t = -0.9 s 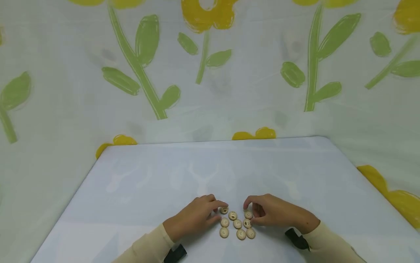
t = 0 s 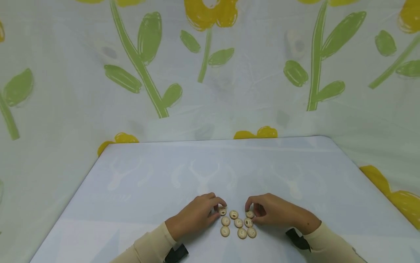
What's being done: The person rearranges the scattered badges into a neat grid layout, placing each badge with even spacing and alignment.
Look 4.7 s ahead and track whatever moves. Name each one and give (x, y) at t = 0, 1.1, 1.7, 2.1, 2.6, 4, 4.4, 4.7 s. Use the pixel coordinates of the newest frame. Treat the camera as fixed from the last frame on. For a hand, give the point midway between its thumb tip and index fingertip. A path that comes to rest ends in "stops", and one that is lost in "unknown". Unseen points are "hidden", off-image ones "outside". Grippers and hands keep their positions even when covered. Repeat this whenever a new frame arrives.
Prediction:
round wooden badge: (250, 214) (251, 214) (251, 209) (249, 206) (247, 198) (231, 188) stops
right hand: (248, 219) (248, 216) (248, 212) (247, 208) (245, 201) (228, 190) stops

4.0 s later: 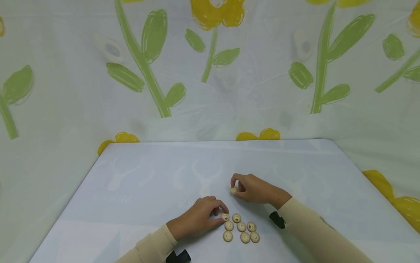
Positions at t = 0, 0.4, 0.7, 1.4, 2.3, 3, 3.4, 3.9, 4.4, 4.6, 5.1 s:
right hand: (231, 193) (230, 192) (229, 193) (229, 194) (232, 195) (237, 203) (236, 210) (236, 219) stops

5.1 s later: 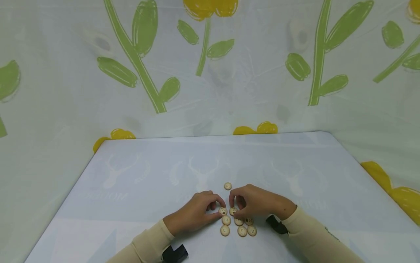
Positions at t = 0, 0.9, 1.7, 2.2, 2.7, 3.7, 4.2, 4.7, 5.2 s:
round wooden badge with dark mark: (233, 212) (233, 211) (232, 210) (233, 211) (232, 209) (233, 204) (234, 202) (235, 199) (236, 197)
right hand: (232, 214) (231, 213) (231, 214) (230, 213) (231, 212) (231, 208) (232, 205) (233, 202) (234, 200)

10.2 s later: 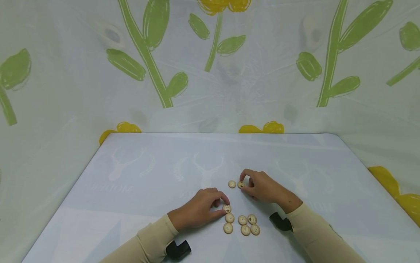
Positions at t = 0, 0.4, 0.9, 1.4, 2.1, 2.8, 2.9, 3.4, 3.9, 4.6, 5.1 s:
right hand: (241, 188) (241, 189) (240, 195) (238, 202) (237, 216) (237, 220) (237, 221) stops

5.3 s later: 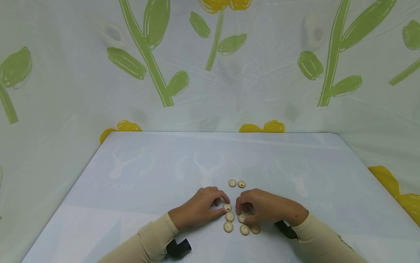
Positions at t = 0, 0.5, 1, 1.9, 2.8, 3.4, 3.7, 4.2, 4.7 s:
round wooden badge: (242, 218) (242, 217) (241, 216) (242, 211) (242, 207) (244, 202) (245, 198) (249, 193) (251, 188)
right hand: (240, 222) (241, 221) (241, 219) (240, 216) (241, 209) (243, 206) (244, 202) (247, 197) (249, 192)

